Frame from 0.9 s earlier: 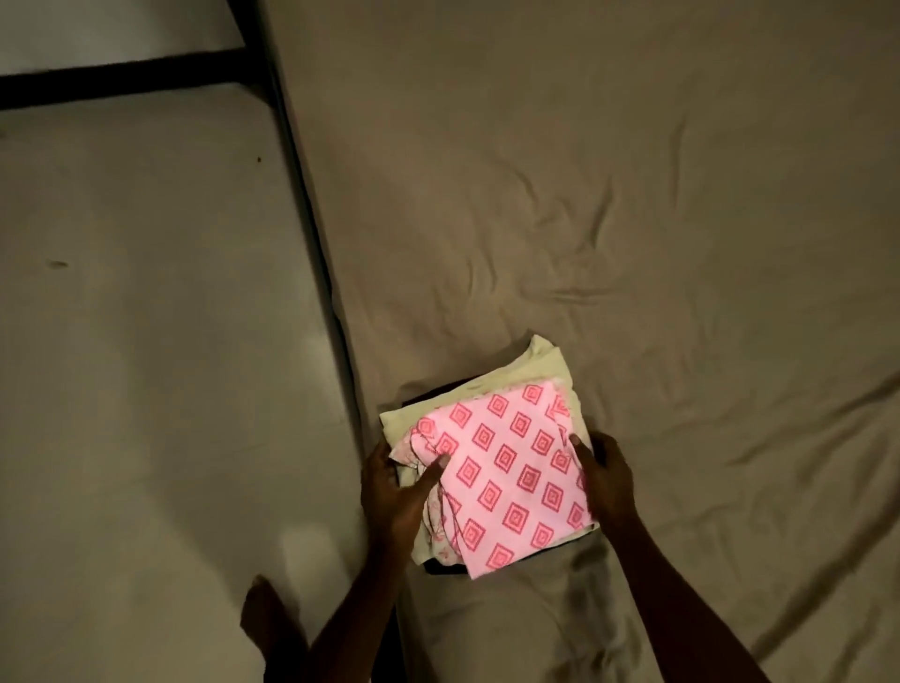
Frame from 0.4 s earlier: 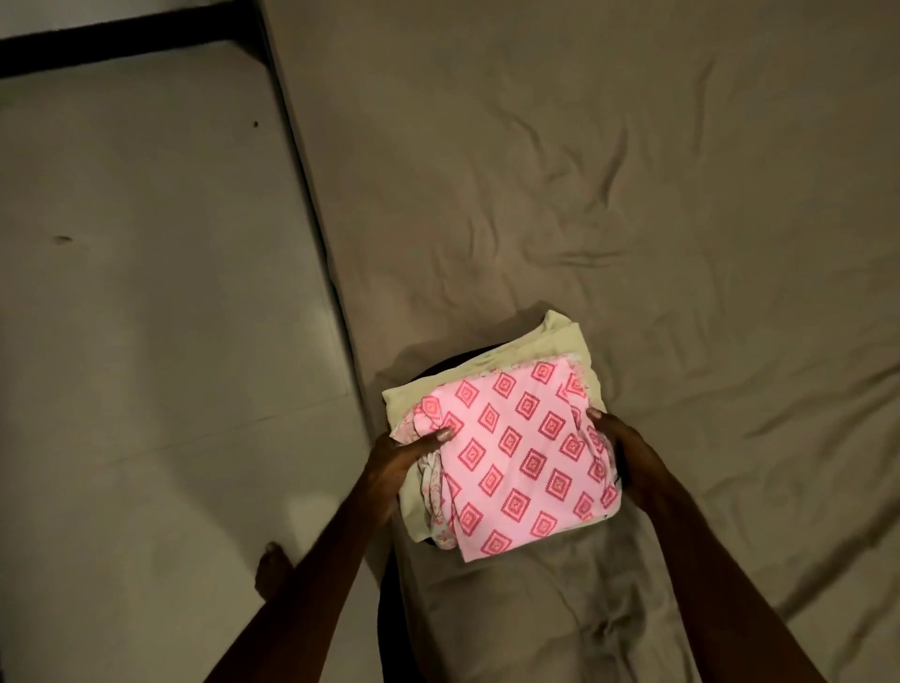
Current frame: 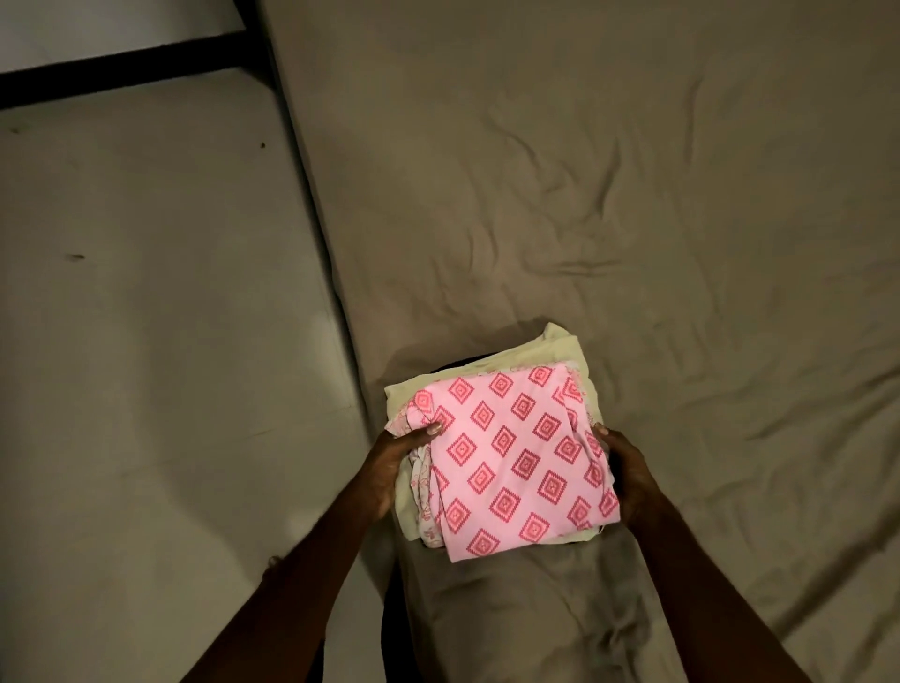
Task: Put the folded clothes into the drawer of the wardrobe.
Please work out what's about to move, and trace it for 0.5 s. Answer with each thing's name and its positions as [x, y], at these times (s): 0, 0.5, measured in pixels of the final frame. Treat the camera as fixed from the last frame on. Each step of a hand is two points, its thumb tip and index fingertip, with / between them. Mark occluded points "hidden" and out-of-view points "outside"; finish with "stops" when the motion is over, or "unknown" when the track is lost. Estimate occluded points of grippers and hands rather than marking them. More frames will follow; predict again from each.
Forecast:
stack of folded clothes with pink patterned top: [506, 448] [460, 412]
left hand: [442, 433]/[444, 421] [357, 384]/[373, 367]
right hand: [578, 442]/[555, 441] [555, 425]/[528, 416]

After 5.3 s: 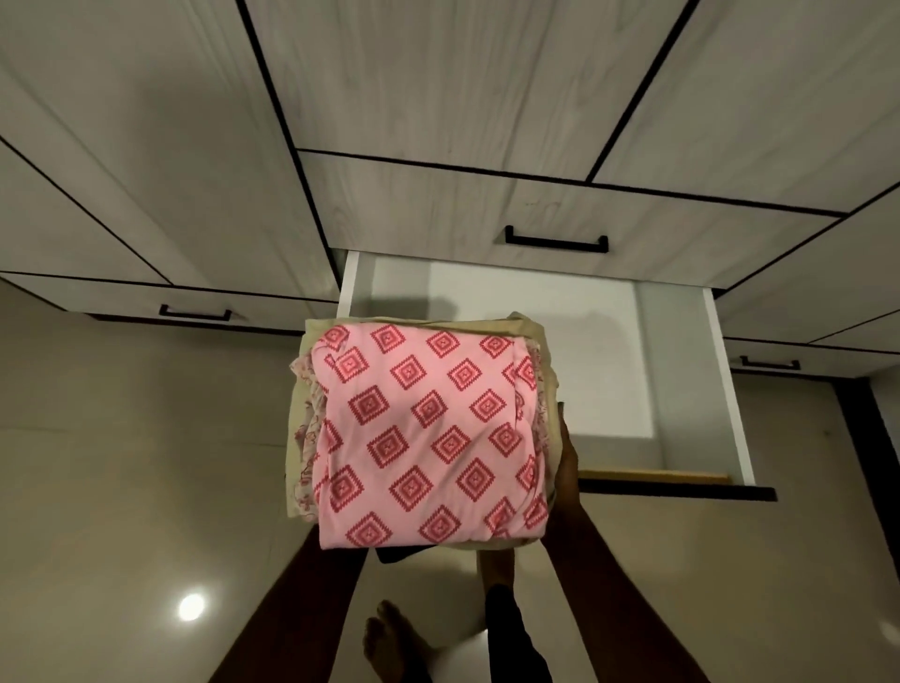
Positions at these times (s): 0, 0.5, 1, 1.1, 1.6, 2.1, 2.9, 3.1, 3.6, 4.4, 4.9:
white wardrobe drawer with black handle: [562, 387] [562, 387] [562, 387] [562, 387] [562, 387] [562, 387] [562, 387] [604, 435] [665, 524] [600, 302] [553, 213]

